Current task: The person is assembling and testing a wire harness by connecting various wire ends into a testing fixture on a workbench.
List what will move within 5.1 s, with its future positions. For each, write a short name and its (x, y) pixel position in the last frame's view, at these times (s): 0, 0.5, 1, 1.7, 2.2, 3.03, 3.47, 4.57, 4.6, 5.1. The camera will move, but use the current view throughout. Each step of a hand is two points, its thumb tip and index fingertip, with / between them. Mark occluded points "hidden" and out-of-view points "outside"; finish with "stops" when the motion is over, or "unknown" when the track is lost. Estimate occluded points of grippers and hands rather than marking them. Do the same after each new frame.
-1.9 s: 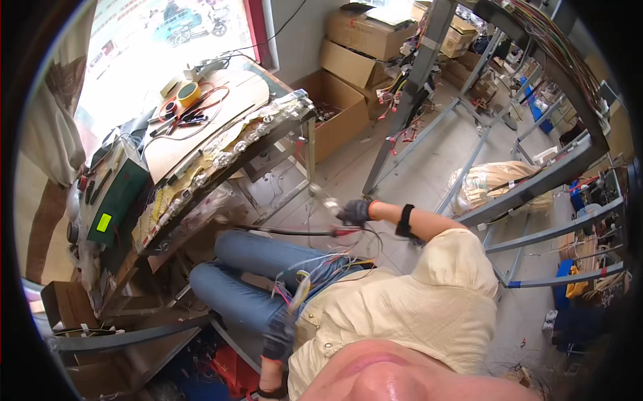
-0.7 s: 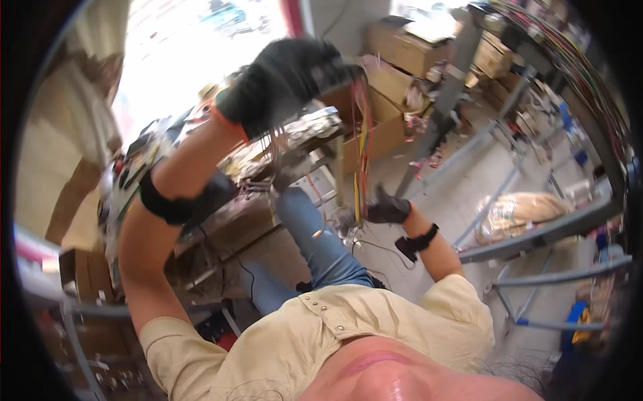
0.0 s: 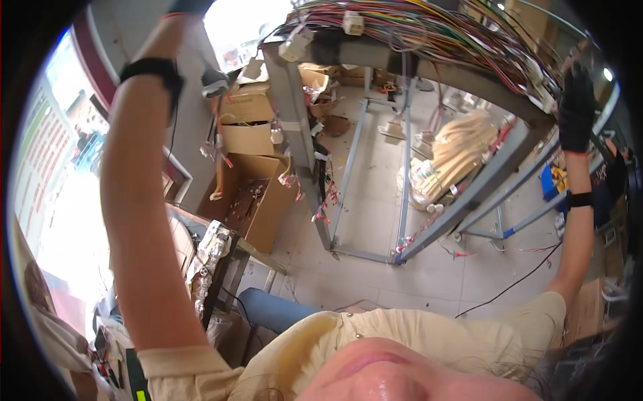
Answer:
multicolored wire harness: hidden hidden hidden hidden outside (278, 389) (301, 361) (303, 397) (304, 394) (318, 346)
left hand: outside (241, 236)/(230, 221) unknown
right hand: (571, 89)/(571, 63) (396, 260)/(402, 243) (286, 347)/(271, 348) (275, 374)/(260, 375) outside (229, 311)/(224, 328) (304, 259)/(292, 265) (328, 250)/(303, 252) (319, 249)/(299, 254) (317, 277)/(316, 279)

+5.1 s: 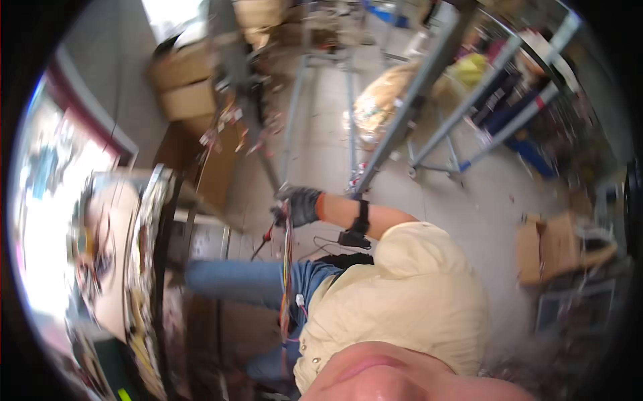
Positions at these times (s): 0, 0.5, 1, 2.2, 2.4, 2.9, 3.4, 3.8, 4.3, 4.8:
multicolored wire harness: (287, 281) (290, 263) (300, 279) (284, 383) (271, 393) (248, 393) (241, 388) (266, 368) (235, 370) (228, 369)
left hand: (256, 352)/(243, 345) (239, 316)/(226, 302) (233, 332)/(218, 319) (262, 399)/(262, 393) (258, 399)/(261, 392) outside/(240, 392) (254, 391)/(240, 387) (255, 381)/(238, 378) (241, 366)/(226, 361) (232, 364)/(217, 361)
right hand: (277, 195)/(277, 199) (298, 201)/(297, 202) (312, 236)/(308, 235) (200, 357)/(195, 356) (184, 373)/(175, 375) (164, 374)/(167, 373) (162, 372)/(165, 371) (182, 352)/(177, 353) (169, 365)/(165, 362) (160, 360)/(162, 359)

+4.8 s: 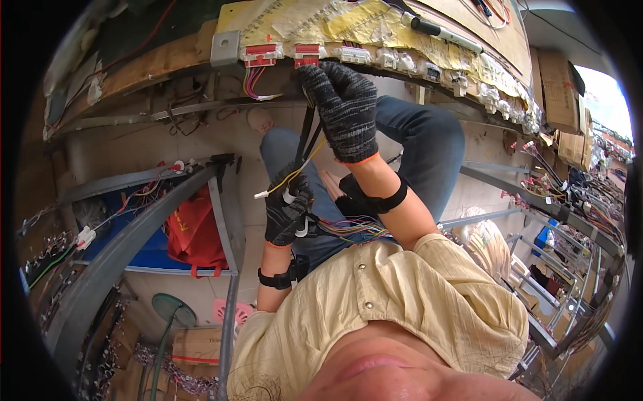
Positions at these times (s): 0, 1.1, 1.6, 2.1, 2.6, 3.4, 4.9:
multicolored wire harness: (344, 228) (355, 229) (356, 226) (360, 226) (389, 224) (389, 217) (401, 187)
left hand: (307, 195)/(297, 166) (300, 184)/(294, 162) (301, 185)/(301, 164) (287, 174)/(305, 171) (342, 178)/(339, 145) (358, 180)/(365, 161) (299, 166)/(293, 153)
right hand: (306, 75)/(302, 75) (358, 80)/(348, 80) (355, 73)/(345, 75) (365, 175)/(363, 167) (380, 90)/(358, 97) (403, 142)/(392, 123) (423, 89)/(403, 88)

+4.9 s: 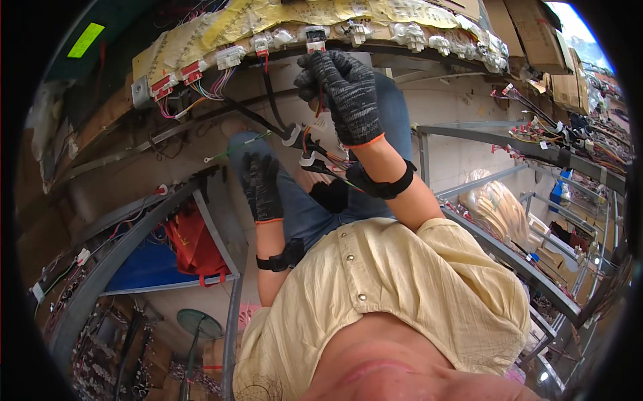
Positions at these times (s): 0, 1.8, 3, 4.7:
multicolored wire harness: (327, 160) (369, 148) (377, 101) (323, 119)
left hand: (256, 164)/(250, 154) (349, 188)/(350, 175) (346, 98)/(340, 85) (405, 153)/(399, 144)
right hand: (317, 56)/(302, 63) (370, 196)/(365, 190) (409, 71)/(404, 60) (366, 184)/(359, 174)

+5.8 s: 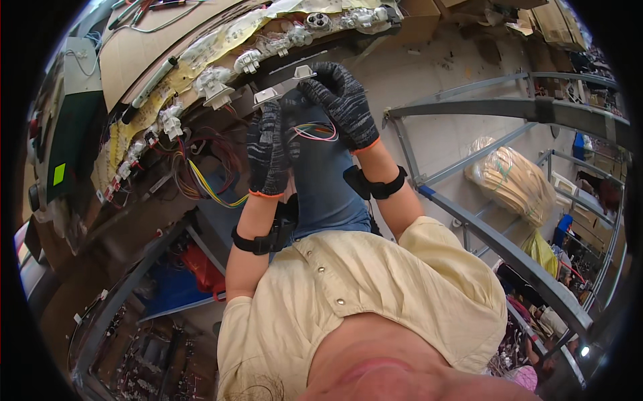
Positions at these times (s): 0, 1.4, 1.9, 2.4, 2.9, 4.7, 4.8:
multicolored wire harness: (201, 178) (270, 120) (327, 147) (392, 132) (376, 176) (239, 174) (238, 174)
left hand: (280, 116)/(284, 106) (279, 87)/(278, 64) (421, 244)/(430, 232) (418, 300)/(414, 299) (421, 243)/(420, 237) (381, 150)/(385, 135) (384, 151)/(388, 137)
right hand: (309, 87)/(310, 72) (311, 104)/(290, 111) (380, 117)/(368, 122) (419, 119)/(415, 119) (393, 135)/(378, 144) (433, 73)/(418, 67) (434, 69)/(420, 64)

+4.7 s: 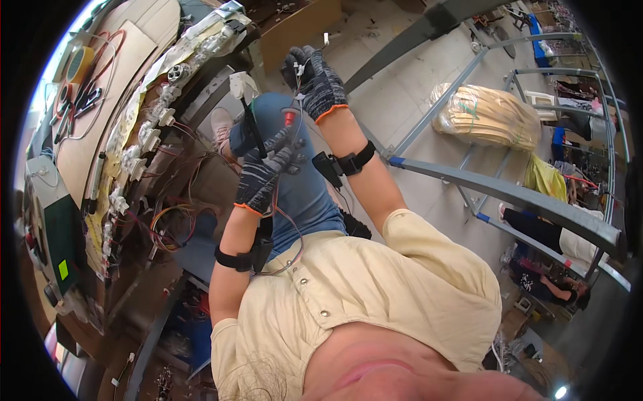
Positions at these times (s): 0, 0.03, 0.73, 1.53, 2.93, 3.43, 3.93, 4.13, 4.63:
multicolored wire harness: (179, 221) (178, 221) (169, 222) (167, 222) (160, 210) (159, 210) (165, 217) stops
left hand: (288, 147)/(291, 131) (291, 147)/(294, 131) (233, 159)/(235, 147) (247, 159)/(254, 147) (236, 160)/(242, 152) (238, 157)/(244, 150) (250, 143)/(252, 134) (250, 143)/(253, 133) (221, 145)/(212, 136)
right hand: (311, 50)/(296, 53) (310, 46)/(297, 49) (270, 31)/(261, 35) (248, 26)/(240, 42) (230, 60)/(234, 66) (232, 57)/(234, 64) (221, 85)/(222, 82) (218, 77)/(215, 77) (214, 67)/(216, 68)

